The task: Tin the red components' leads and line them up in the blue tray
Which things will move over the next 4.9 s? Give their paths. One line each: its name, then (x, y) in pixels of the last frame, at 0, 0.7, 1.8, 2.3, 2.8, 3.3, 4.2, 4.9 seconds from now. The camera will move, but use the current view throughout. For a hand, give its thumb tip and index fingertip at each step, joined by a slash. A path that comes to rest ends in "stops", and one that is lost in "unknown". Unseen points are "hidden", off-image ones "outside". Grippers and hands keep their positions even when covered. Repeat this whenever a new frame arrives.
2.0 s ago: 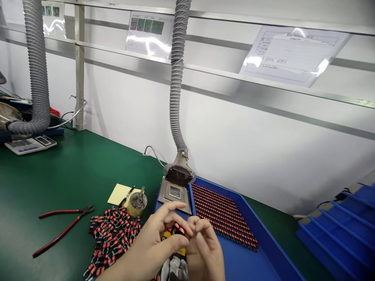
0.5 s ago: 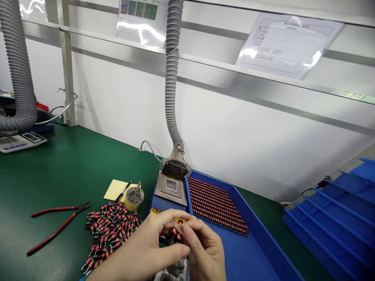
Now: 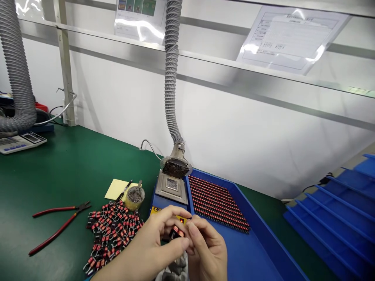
small bunch of red and black components: (178, 232) (167, 226) (166, 237) hidden hidden hidden (166, 235) (167, 234)
left hand: (193, 237)/(194, 220) (183, 225)/(181, 238) (184, 231)/(185, 246) (183, 234)/(186, 247) (184, 234)/(186, 246) (183, 231)/(185, 241) stops
right hand: (189, 224)/(184, 231) (184, 228)/(184, 232) (189, 232)/(183, 242) (190, 231)/(185, 248) (189, 231)/(185, 245) (189, 235)/(183, 235) (186, 231)/(189, 226) (187, 233)/(187, 235)

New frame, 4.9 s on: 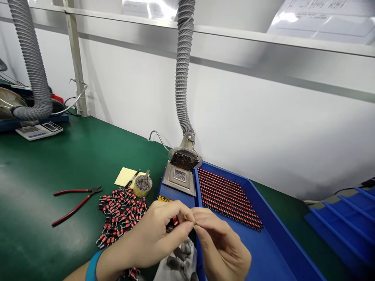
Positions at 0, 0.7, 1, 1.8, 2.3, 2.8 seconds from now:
small bunch of red and black components: (173, 223) (182, 204) (175, 209) (170, 208) (200, 205) hidden
left hand: (189, 221)/(191, 233) (195, 215)/(193, 188) (186, 199)/(182, 198) (179, 191)/(179, 196) (116, 247)/(120, 239) (139, 208)/(140, 202)
right hand: (194, 224)/(194, 227) (188, 206)/(184, 195) (181, 208)/(183, 202) (177, 209)/(178, 202) (204, 202)/(201, 193) (185, 167)/(188, 167)

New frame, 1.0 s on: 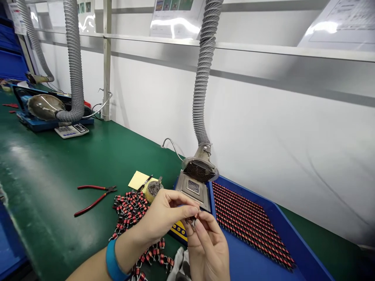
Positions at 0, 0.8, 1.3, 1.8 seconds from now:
small bunch of red and black components: (191, 219) (185, 217) (217, 220) hidden
left hand: (204, 210)/(199, 209) (197, 201)/(195, 207) (131, 246)/(136, 239) (152, 213)/(153, 208)
right hand: (196, 220)/(198, 214) (193, 220)/(194, 213) (222, 218)/(218, 208) (200, 178)/(203, 179)

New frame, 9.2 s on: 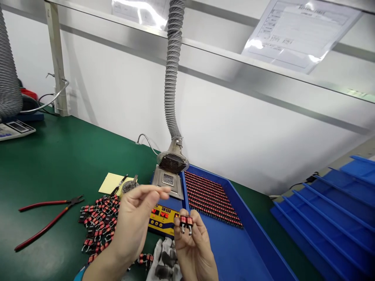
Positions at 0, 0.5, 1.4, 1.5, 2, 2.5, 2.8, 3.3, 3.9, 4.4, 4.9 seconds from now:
small bunch of red and black components: (186, 223) (185, 233) (184, 238) (183, 237) (181, 237) (183, 240) (178, 236) (172, 227) (173, 232) (170, 230) (171, 236)
left hand: (170, 198)/(169, 190) (196, 252)/(193, 199) (192, 261)/(196, 207) (191, 261)/(197, 208) (191, 262)/(194, 206) (189, 262)/(199, 212) (184, 251)/(200, 222) (188, 227)/(188, 238) (192, 235)/(190, 245) (188, 226)/(186, 239) (185, 227)/(189, 239)
right hand: (191, 225)/(191, 222) (194, 243)/(186, 220) (195, 235)/(186, 234) (195, 232)/(189, 241) (210, 233)/(200, 231) (194, 231)/(189, 243) (195, 228)/(190, 241) (190, 225)/(188, 232) (191, 225)/(188, 232) (190, 228)/(190, 233) (194, 235)/(192, 230)

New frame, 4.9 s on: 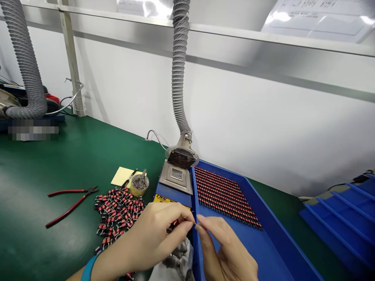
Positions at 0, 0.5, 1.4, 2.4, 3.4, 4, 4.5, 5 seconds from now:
small bunch of red and black components: (173, 226) hidden hidden hidden (175, 229) (177, 230) (179, 211) (176, 208)
left hand: (188, 218)/(193, 229) (192, 221)/(195, 231) (193, 225)/(195, 234) (196, 225)/(199, 235) (193, 222)/(196, 234) (195, 226)/(198, 240) (189, 221)/(195, 202) (192, 213)/(195, 202)
right hand: (198, 226)/(195, 220) (203, 226)/(203, 223) (212, 222)/(205, 248) (201, 228)/(198, 229) (200, 230)/(201, 228) (199, 229)/(201, 229) (220, 220)/(218, 233) (188, 214)/(188, 206)

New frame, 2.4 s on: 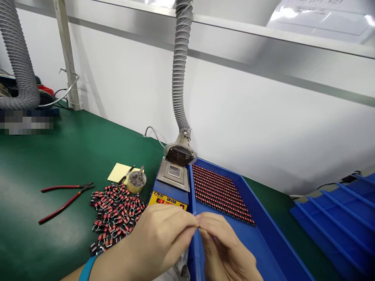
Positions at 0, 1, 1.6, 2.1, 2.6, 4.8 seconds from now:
small bunch of red and black components: hidden (174, 228) (175, 229) (178, 209) (174, 206) hidden
left hand: (196, 225)/(198, 234) (192, 221)/(195, 233) (194, 225)/(197, 239) (188, 219)/(194, 200) (191, 212)/(194, 200) (111, 214)/(115, 213)
right hand: (200, 226)/(197, 228) (199, 228)/(201, 227) (198, 228)/(201, 228) (220, 219)/(217, 232) (187, 212)/(187, 204) (176, 164)/(178, 164)

